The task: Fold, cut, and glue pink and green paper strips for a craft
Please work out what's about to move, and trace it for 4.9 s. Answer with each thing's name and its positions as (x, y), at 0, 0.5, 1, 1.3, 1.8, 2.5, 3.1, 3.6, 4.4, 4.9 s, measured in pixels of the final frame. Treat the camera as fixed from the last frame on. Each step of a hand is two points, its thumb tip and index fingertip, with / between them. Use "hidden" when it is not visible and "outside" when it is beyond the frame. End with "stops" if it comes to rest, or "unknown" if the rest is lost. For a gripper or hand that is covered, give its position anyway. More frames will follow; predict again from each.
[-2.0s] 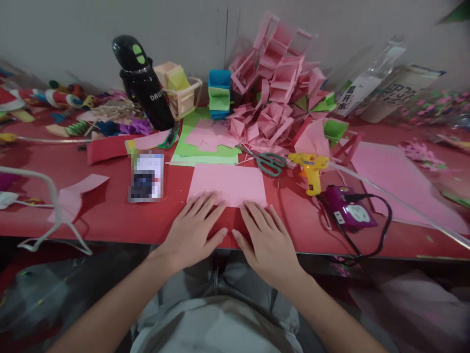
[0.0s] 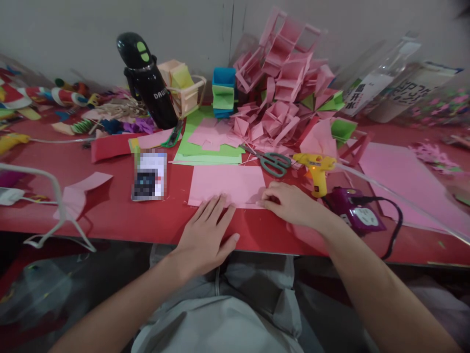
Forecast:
left hand: (235, 235)/(234, 206) (236, 235)/(234, 206) (242, 237)/(236, 204) (242, 239)/(242, 209) (242, 240)/(233, 204) (219, 238)/(215, 204) (194, 208)/(210, 209) (195, 199)/(212, 199) (225, 224)/(227, 200) (225, 226)/(226, 200)
right hand: (262, 200)/(266, 206) (264, 201)/(268, 207) (266, 201)/(271, 200) (263, 214)/(253, 201) (249, 238)/(251, 208) (258, 232)/(257, 207) (263, 207)/(247, 206) (267, 202)/(252, 200) (238, 221)/(230, 199) (240, 221)/(231, 199)

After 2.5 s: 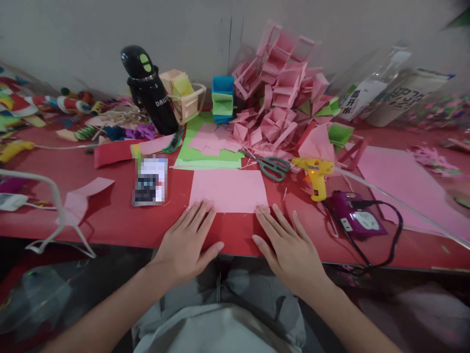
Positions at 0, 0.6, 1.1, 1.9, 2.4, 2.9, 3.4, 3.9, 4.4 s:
left hand: (219, 244)/(215, 209) (194, 213)/(210, 214) (195, 204)/(211, 204) (224, 229)/(227, 205) (225, 232)/(226, 205) (229, 231)/(225, 204) (217, 225)/(220, 203) (199, 207)/(212, 210) (203, 201)/(213, 200)
right hand: (258, 237)/(257, 211) (262, 212)/(246, 210) (267, 206)/(252, 205) (238, 226)/(230, 204) (240, 226)/(231, 204) (247, 220)/(245, 199) (254, 223)/(244, 204) (267, 211)/(250, 208) (263, 202)/(249, 199)

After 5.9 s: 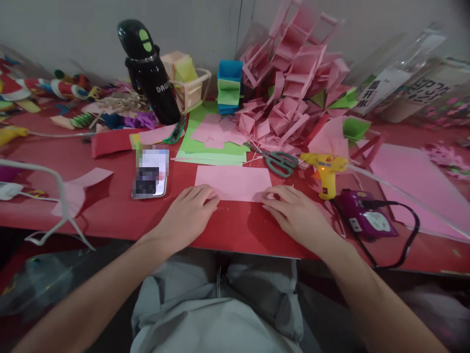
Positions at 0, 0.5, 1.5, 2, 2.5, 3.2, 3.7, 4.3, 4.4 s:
left hand: (212, 206)/(217, 201) (202, 192)/(219, 191) (229, 217)/(229, 193) (233, 219)/(233, 194) (213, 205)/(221, 192) (195, 190)/(214, 188) (209, 200)/(221, 190) (222, 210)/(227, 189) (219, 208)/(226, 188)
right hand: (268, 206)/(260, 203) (274, 194)/(259, 192) (247, 211)/(242, 191) (238, 213)/(231, 193) (268, 210)/(259, 195) (275, 194)/(262, 192) (272, 196)/(253, 189) (241, 211)/(239, 186) (247, 210)/(245, 185)

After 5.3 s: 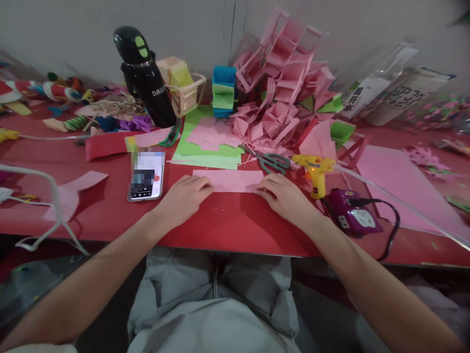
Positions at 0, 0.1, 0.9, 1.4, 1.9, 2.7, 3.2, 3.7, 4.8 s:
yellow hot glue gun: (316, 170) (316, 170) (316, 170) (316, 170) (316, 170) (316, 170) (315, 168) (335, 168) (219, 160)
left hand: (194, 193)/(212, 191) (193, 192)/(211, 192) (204, 189)/(211, 188) (205, 179)/(211, 183) (225, 197)/(227, 181) (224, 199)/(224, 183) (215, 203)/(216, 186) stops
right hand: (258, 190)/(253, 193) (260, 190)/(251, 192) (254, 188)/(241, 184) (257, 178)/(245, 179) (244, 191)/(241, 182) (252, 203)/(250, 186) (310, 183)/(320, 179) (317, 184)/(311, 178) (216, 170)/(223, 174)

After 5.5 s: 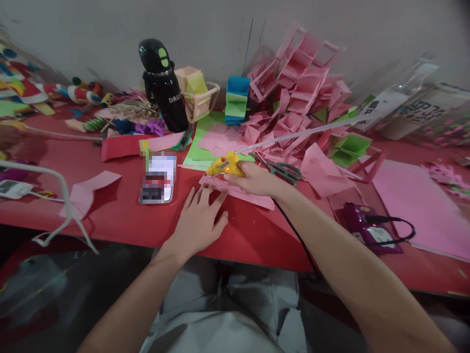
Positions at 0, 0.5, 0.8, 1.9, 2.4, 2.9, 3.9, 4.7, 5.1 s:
yellow hot glue gun: (228, 167) (231, 167) (237, 168) (241, 171) (246, 173) (251, 175) (261, 178) (269, 180) (275, 183)
right hand: (224, 176)/(228, 178) (228, 179)/(233, 181) (234, 179)/(240, 181) (240, 184)/(243, 183) (246, 187)/(250, 187) (250, 189)/(255, 190) (261, 192)/(261, 190) (269, 194)/(263, 188) (274, 195)/(269, 190)

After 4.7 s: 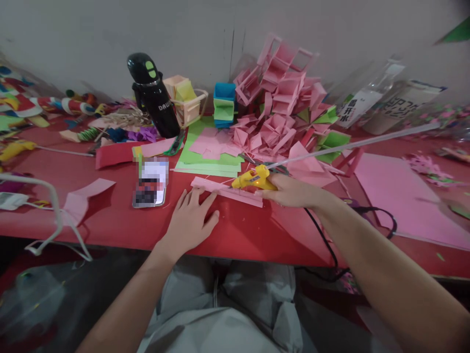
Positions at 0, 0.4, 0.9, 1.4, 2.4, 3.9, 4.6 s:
yellow hot glue gun: (256, 178) (261, 181) (275, 186) (282, 187) (296, 191) stops
left hand: (214, 211)/(217, 191) (214, 211)/(216, 192) (214, 211)/(216, 192) (214, 211)/(216, 192) (214, 210)/(217, 192) (203, 190)/(208, 192) (211, 211)/(218, 193)
right hand: (257, 192)/(251, 186) (262, 193)/(257, 189) (275, 198)/(263, 190) unknown

